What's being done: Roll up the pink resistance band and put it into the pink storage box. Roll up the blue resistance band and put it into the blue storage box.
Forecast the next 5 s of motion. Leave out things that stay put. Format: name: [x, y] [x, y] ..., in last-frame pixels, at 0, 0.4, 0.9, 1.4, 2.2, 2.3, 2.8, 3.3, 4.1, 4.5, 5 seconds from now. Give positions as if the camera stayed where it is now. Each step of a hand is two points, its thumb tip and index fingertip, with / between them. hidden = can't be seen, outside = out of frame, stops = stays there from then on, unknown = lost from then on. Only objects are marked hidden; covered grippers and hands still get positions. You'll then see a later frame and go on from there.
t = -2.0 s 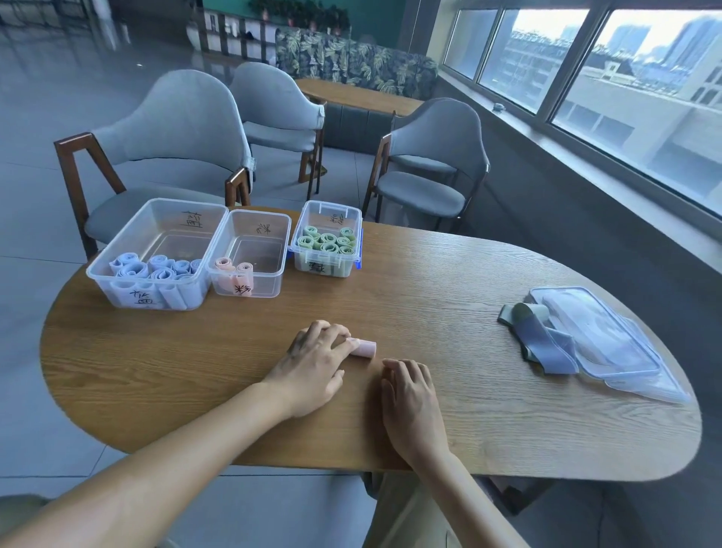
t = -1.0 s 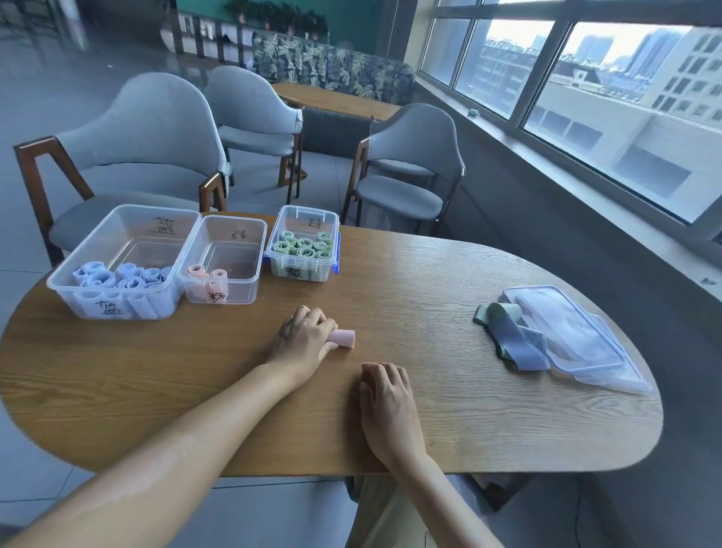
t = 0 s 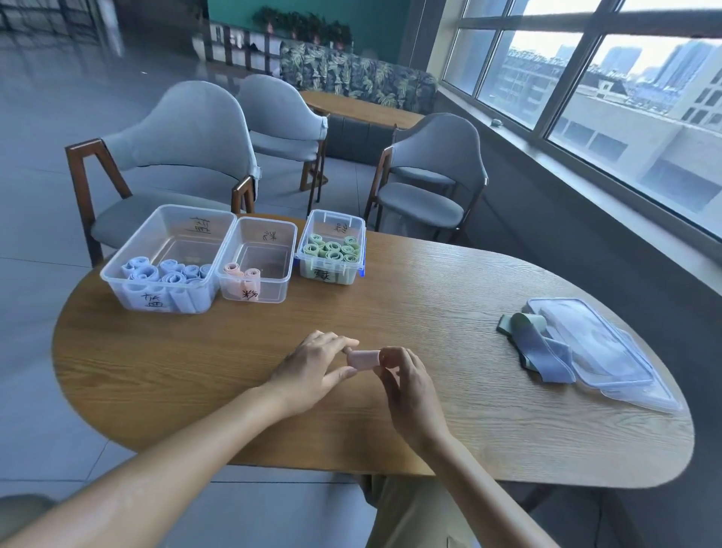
pink resistance band: [363, 359] [343, 344] [311, 289] [279, 259] [269, 284] stops
blue resistance band: [543, 351] [543, 351] [543, 351] [543, 351] [543, 351] [543, 351] [543, 351] [543, 351] [543, 351] [543, 351] [527, 340]
left hand: [355, 367]/[356, 338] [285, 366]/[286, 337] [273, 365]/[276, 342] [272, 364]/[276, 342] [275, 363]/[276, 338] [275, 363]/[276, 336] [275, 363]/[276, 336] [275, 363]/[276, 337] stops
right hand: [379, 368]/[382, 365] [359, 351]/[359, 344] [327, 284]/[325, 281] [298, 254]/[286, 240] [282, 267]/[266, 266] [281, 267]/[263, 266] [277, 271]/[263, 264] [274, 265]/[269, 260] [380, 321]/[382, 314] [465, 341]/[471, 331] [507, 348]/[523, 333]

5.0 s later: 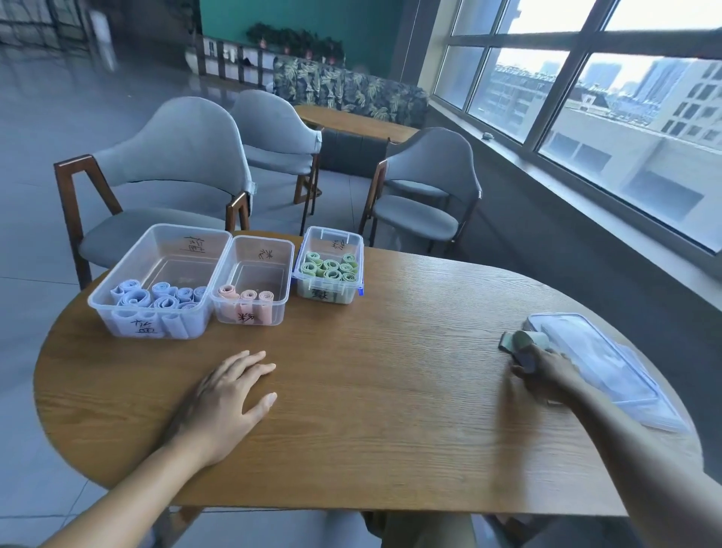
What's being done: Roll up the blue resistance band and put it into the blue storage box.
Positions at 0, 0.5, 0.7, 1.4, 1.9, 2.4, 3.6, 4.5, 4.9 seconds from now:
blue resistance band: [530, 359] [520, 357] [535, 362] [432, 382] [397, 395] [399, 396] [396, 390] [372, 402] [375, 408]
left hand: [271, 396]/[273, 368] [271, 395]/[273, 369] [271, 395]/[273, 369] [269, 397]/[272, 371] [303, 408]/[313, 380] [321, 409]/[320, 405] [319, 437]/[349, 448] [382, 480]/[378, 479] [373, 482]/[373, 476]
right hand: [511, 367]/[525, 351] [501, 361]/[510, 352] [473, 356]/[483, 341] [357, 398]/[360, 370] [331, 442]/[326, 416] [444, 402]/[444, 378] [418, 354]/[427, 330] [359, 351]/[364, 320] [371, 372]/[369, 338]

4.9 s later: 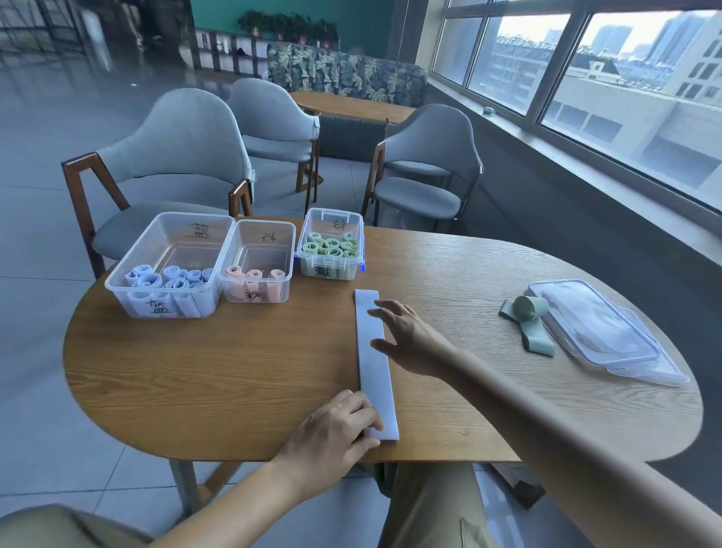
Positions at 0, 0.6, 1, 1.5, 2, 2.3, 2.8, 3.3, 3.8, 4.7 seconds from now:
blue resistance band: [375, 364] [373, 361] [374, 361] [372, 360] [372, 359] [373, 358] [373, 357] [373, 356] [372, 354] [371, 347]
left hand: [378, 436]/[379, 431] [372, 438]/[364, 438] [373, 437]/[366, 438] [372, 426]/[365, 429] [365, 437]/[368, 433] [364, 434]/[367, 440] [374, 427]/[369, 426] [372, 420]/[363, 420] [367, 421]/[368, 423] [358, 417]/[352, 386]
right hand: [374, 340]/[371, 308] [391, 429]/[388, 421] [392, 435]/[391, 435] [395, 428]/[399, 434] [394, 423]/[388, 418] [396, 424]/[395, 430] [396, 431]/[397, 438] [396, 416]/[392, 428] [393, 407]/[392, 408] [388, 418]/[382, 395]

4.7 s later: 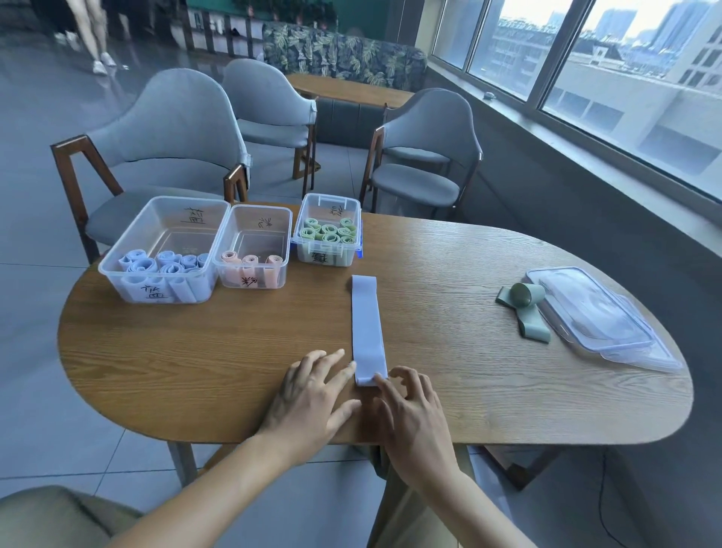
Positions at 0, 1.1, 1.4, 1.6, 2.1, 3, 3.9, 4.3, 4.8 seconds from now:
blue resistance band: [368, 332] [364, 321] [364, 318] [364, 316] [363, 310] [361, 301] [361, 292] [361, 290] [357, 316]
left hand: [355, 401]/[349, 371] [331, 386]/[324, 353] stops
right hand: [384, 402]/[378, 380] [374, 381]/[377, 355] [372, 377]/[376, 353] [372, 373]/[374, 349] [372, 360]/[374, 337] [369, 337]/[369, 321] [373, 316]/[367, 306] [378, 312]/[368, 300] [376, 337]/[362, 323]

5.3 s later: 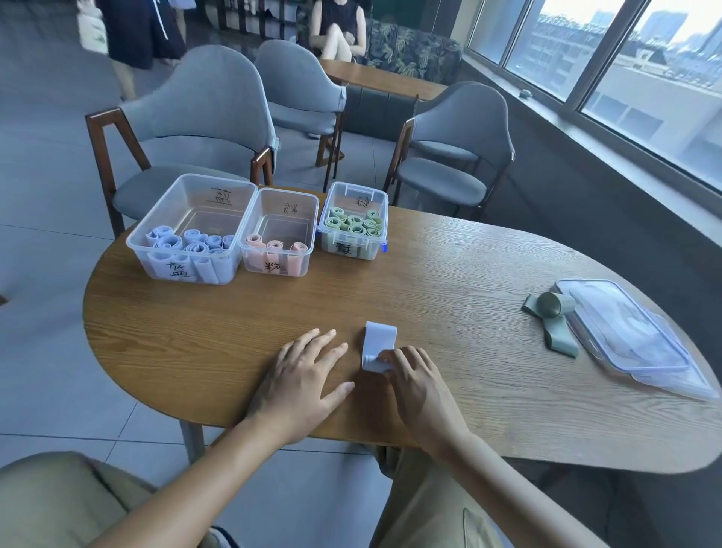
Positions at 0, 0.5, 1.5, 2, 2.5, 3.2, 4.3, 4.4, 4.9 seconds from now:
left hand: [349, 381]/[344, 345] [353, 379]/[348, 343] [378, 374]/[372, 339] [374, 376]/[369, 342] [373, 376]/[366, 341] [378, 379]/[365, 343] [375, 367]/[372, 346] [379, 365]/[373, 345] [357, 369]/[354, 346]
right hand: [401, 380]/[381, 365] [397, 377]/[378, 353] [398, 372]/[403, 342] [398, 373]/[403, 346] [395, 376]/[403, 346] [388, 381]/[405, 347] [396, 381]/[403, 354] [397, 380]/[401, 355] [400, 378]/[396, 353]

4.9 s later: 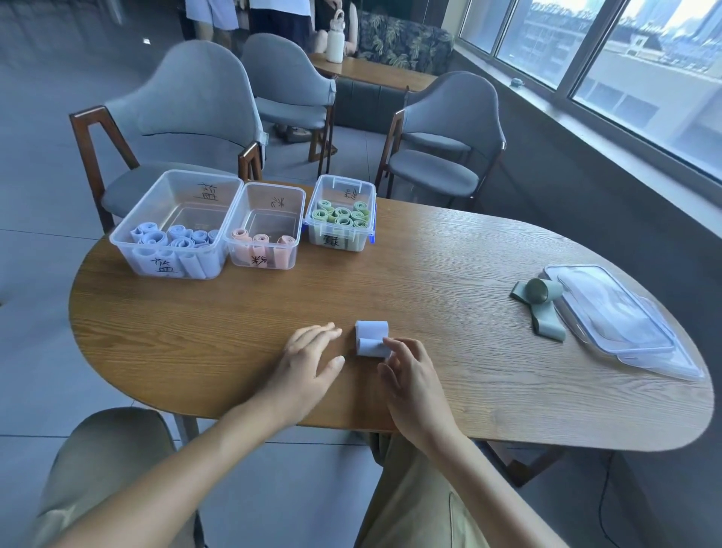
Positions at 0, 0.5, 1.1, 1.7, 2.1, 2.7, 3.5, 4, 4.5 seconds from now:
blue resistance band: [372, 340] [371, 335] [370, 327] [369, 315] [366, 314] [329, 339] [291, 303] [242, 234] [212, 207]
left hand: [343, 358]/[340, 336] [316, 355]/[315, 331] [316, 356]/[314, 330] [316, 356]/[314, 331] [315, 355]/[315, 329] [322, 351]/[312, 334] [261, 334]/[259, 311] [242, 332]/[241, 308] [245, 332]/[241, 304]
right hand: [386, 366]/[382, 341] [385, 358]/[376, 336] [386, 347]/[375, 323] [378, 328]/[372, 304] [380, 324]/[373, 305] [337, 344]/[336, 315] [306, 303]/[306, 294] [256, 235]/[257, 224] [226, 202]/[219, 187]

